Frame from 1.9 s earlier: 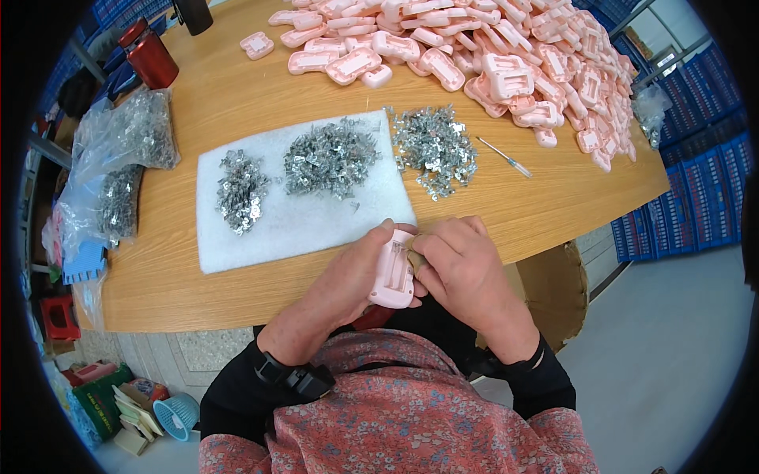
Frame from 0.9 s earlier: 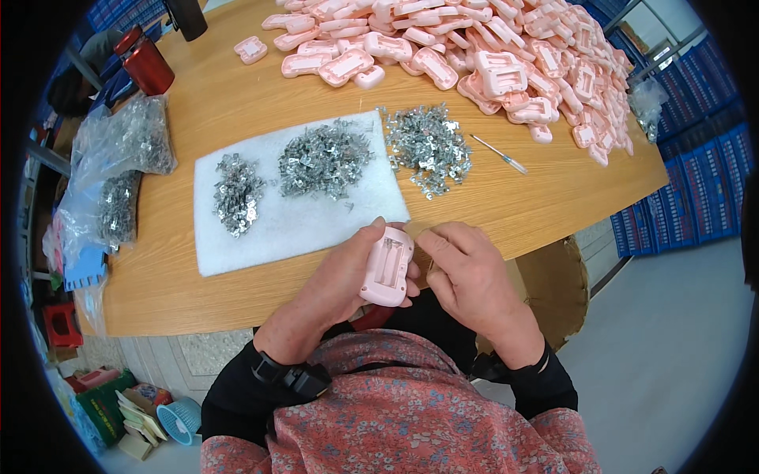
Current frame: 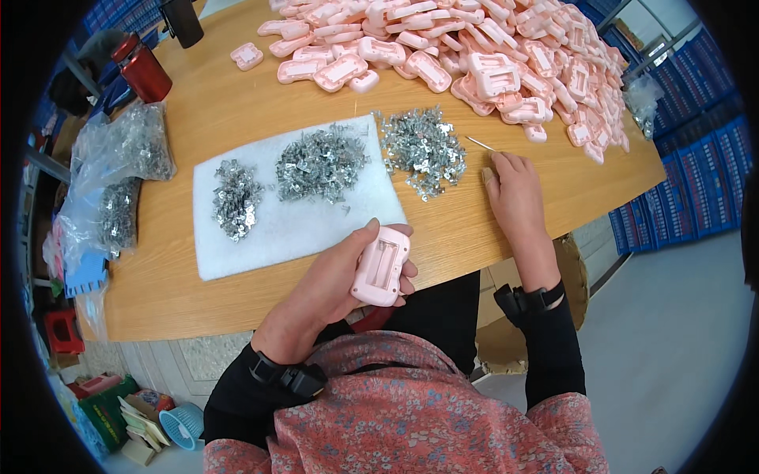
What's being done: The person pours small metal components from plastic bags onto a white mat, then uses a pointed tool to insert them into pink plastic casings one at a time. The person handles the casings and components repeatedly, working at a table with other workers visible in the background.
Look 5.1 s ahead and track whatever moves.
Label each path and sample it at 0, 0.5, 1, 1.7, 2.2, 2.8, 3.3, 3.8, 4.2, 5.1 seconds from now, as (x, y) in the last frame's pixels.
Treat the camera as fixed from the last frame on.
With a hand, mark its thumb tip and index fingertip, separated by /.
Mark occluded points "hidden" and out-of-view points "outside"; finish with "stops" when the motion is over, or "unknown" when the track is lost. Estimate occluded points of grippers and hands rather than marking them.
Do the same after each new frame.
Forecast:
small pointed screwdriver: (489, 148) (494, 130) (469, 162) (392, 255) (391, 259) (401, 257) (410, 255) (411, 252) (420, 247) (410, 243)
right hand: (491, 174)/(493, 156) (501, 156)/(500, 136) (501, 140)/(498, 129) (433, 268)/(417, 244) (430, 269)/(410, 248) (424, 279)/(412, 255) (424, 270)/(418, 260) (424, 271)/(419, 260) (429, 266)/(413, 247) (420, 267)/(402, 247)

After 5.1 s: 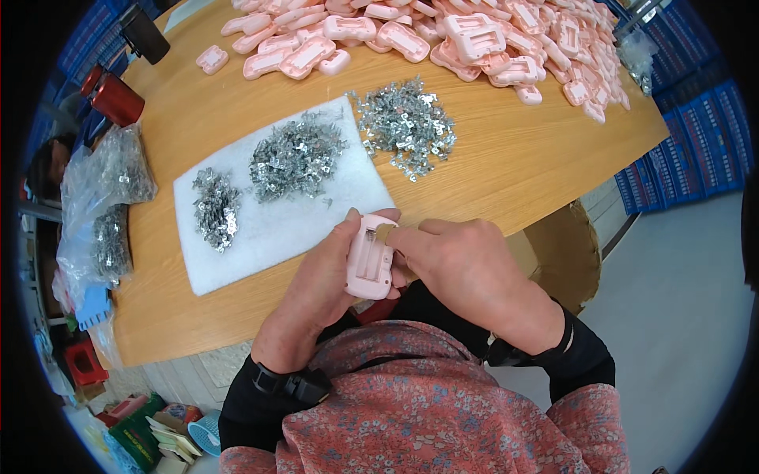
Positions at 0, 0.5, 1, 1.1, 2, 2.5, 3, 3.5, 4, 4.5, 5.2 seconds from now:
pink plastic casing: (371, 257) (365, 253) (369, 253) (370, 253) (374, 247) (368, 242) (369, 251) (400, 244) (400, 245) (395, 230) (387, 258)
small pointed screwdriver: (387, 243) (382, 248) (380, 254) (378, 255) (381, 244) (415, 210) (485, 173) (476, 219) (458, 225) (455, 205) (434, 223)
small metal battery contact: (371, 236) (365, 235) hidden hidden hidden (477, 181) (469, 177) (450, 229) (433, 239) (429, 217) (396, 228)
left hand: (351, 212)/(398, 220) (342, 209)/(384, 207) (336, 220)/(365, 206) (336, 220)/(365, 206) (342, 219)/(377, 197) (333, 213)/(373, 194) (372, 225)/(385, 203) (429, 225)/(426, 200) (425, 232)/(428, 199) (418, 222)/(414, 184) (361, 197)/(411, 215)
right hand: (415, 256)/(393, 237) (411, 266)/(398, 248) (395, 268)/(382, 239) (396, 267)/(382, 241) (398, 254)/(384, 230) (434, 214)/(422, 197) (487, 188)/(489, 178) (472, 231)/(472, 215) (458, 241)/(455, 221) (440, 223)/(434, 221) (428, 234)/(415, 219)

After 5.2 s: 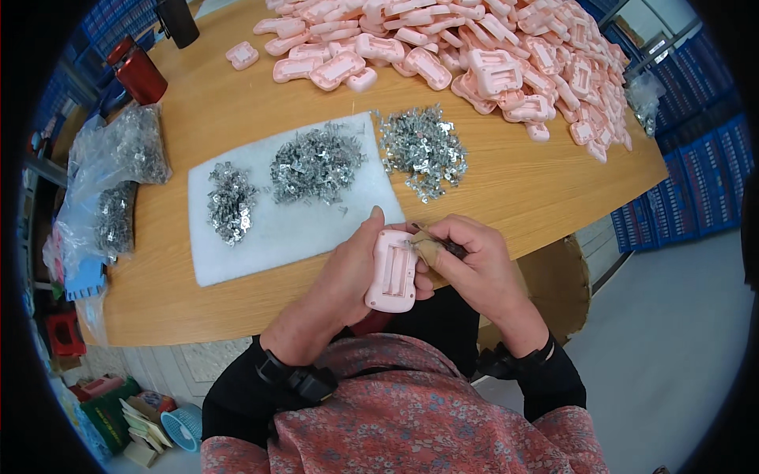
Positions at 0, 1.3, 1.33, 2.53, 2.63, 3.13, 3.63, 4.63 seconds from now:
pink plastic casing: (393, 271) (397, 273) (397, 273) (412, 262) (416, 262) (427, 280) (423, 280) (358, 256)
small pointed screwdriver: (441, 242) (429, 263) (434, 263) (446, 217) (446, 218) (445, 223) (433, 225) (425, 235)
left hand: (375, 210)/(418, 233) (382, 212)/(422, 239) (382, 212)/(422, 240) (400, 242)/(415, 230) (402, 244)/(417, 232) (414, 257)/(423, 229) (406, 262)/(413, 250) (361, 225)/(387, 211)
right hand: (435, 252)/(424, 237) (432, 278)/(420, 250) (434, 275)/(422, 247) (435, 234)/(429, 230) (436, 235)/(428, 229) (436, 243)/(420, 235) (420, 245)/(417, 234) (415, 249)/(423, 225)

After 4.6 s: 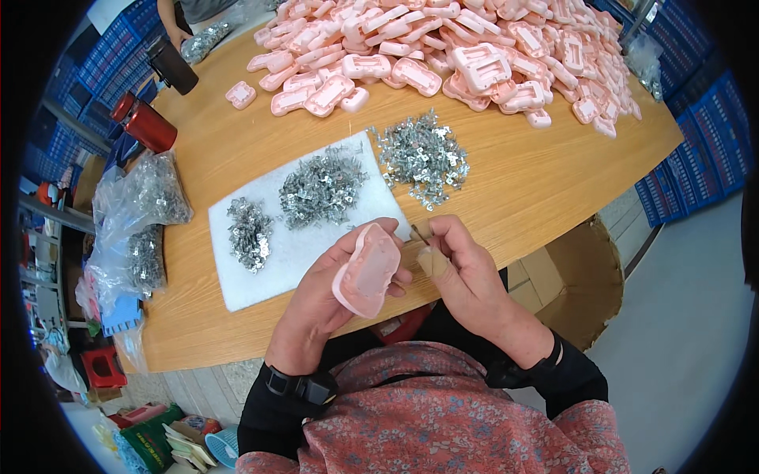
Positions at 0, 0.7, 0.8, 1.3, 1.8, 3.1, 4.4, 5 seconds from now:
pink plastic casing: (366, 270) (419, 259) (418, 261) (414, 260) (414, 261) (413, 260) (424, 264) (419, 258)
small pointed screwdriver: (426, 243) (447, 251) (443, 253) (426, 261) (425, 261) hidden (459, 242) (458, 240)
left hand: (364, 242)/(391, 224) (404, 261)/(402, 234) (405, 261)/(404, 234) (406, 260)/(405, 234) (406, 260)/(406, 235) (406, 260)/(406, 237) (402, 261)/(407, 231) (396, 258)/(401, 231)
right hand: (417, 257)/(423, 234) (457, 256)/(446, 237) (456, 266)/(444, 249) (444, 272)/(433, 257) (444, 271)/(436, 259) (444, 276)/(435, 263) (446, 261)/(438, 255) (447, 254)/(450, 246)

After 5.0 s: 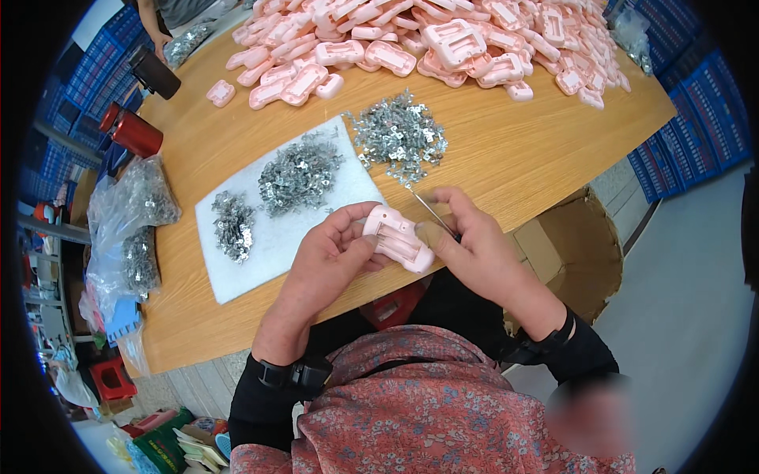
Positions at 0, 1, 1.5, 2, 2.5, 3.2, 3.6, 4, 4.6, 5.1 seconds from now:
pink plastic casing: (398, 238) (392, 233) (390, 231) (392, 231) (406, 230) (344, 239) (341, 253) (347, 254) (349, 255) (357, 251)
small pointed screwdriver: (436, 217) (391, 241) (390, 240) (392, 247) (451, 209) (411, 242) (401, 245) (396, 246) (390, 243) (397, 241)
left hand: (375, 239)/(380, 212) (377, 245)/(380, 211) (374, 242)/(376, 211) (376, 240)/(376, 211) (374, 236)/(381, 212) (355, 239)/(360, 198) (359, 247)/(350, 199) (365, 247)/(359, 200) (372, 262)/(349, 201) (373, 249)/(350, 202)
right hand: (426, 232)/(429, 224) (414, 252)/(413, 248) (415, 253)/(405, 244) (415, 255)/(398, 241) (430, 235)/(429, 215) (413, 253)/(405, 230) (405, 253)/(389, 231) (400, 255)/(384, 237) (399, 252)/(380, 228) (405, 245)/(396, 233)

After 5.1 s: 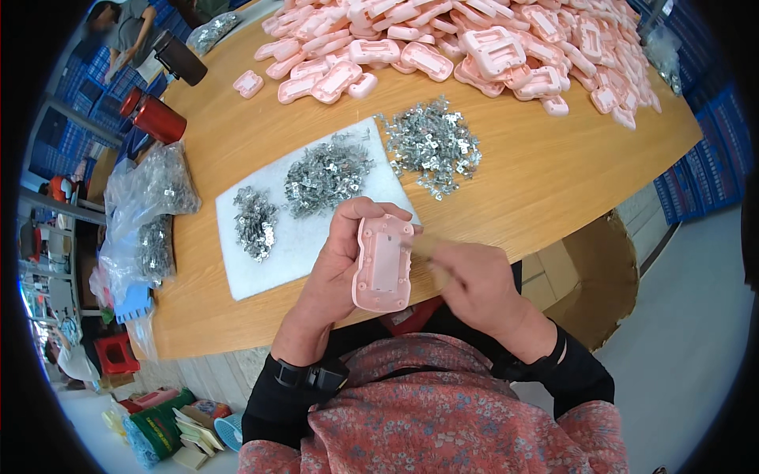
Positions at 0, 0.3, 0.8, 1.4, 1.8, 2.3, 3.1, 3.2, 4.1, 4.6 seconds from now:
pink plastic casing: (383, 263) (401, 259) (432, 263) (339, 253) (322, 269) (320, 278) (323, 249) (325, 249) (346, 274) (351, 277)
small pointed screwdriver: (425, 256) (446, 249) (465, 223) (443, 205) (431, 201) (384, 212) (389, 217) (386, 221) (382, 237) (366, 244)
small metal spring contact: (357, 217) (357, 217) (357, 217) (357, 217) (357, 217) (360, 218) (351, 247) (352, 251) (346, 252) (339, 254)
left hand: (400, 261)/(380, 212) (391, 249)/(379, 218) (417, 291)/(423, 232) (305, 229)/(342, 205) (287, 240)/(321, 223) (298, 250)/(329, 234) (344, 254)/(338, 212) (346, 256)/(340, 214) (317, 235)/(364, 231) (324, 236)/(369, 242)
right hand: (432, 260)/(425, 248) (434, 265)/(418, 261) (447, 248)/(438, 244) (434, 220)/(434, 216) (416, 213)/(415, 200) (374, 221)/(376, 208) (376, 245)/(372, 235) (380, 250)/(378, 243) (371, 259)/(365, 242) (368, 263)/(358, 242)

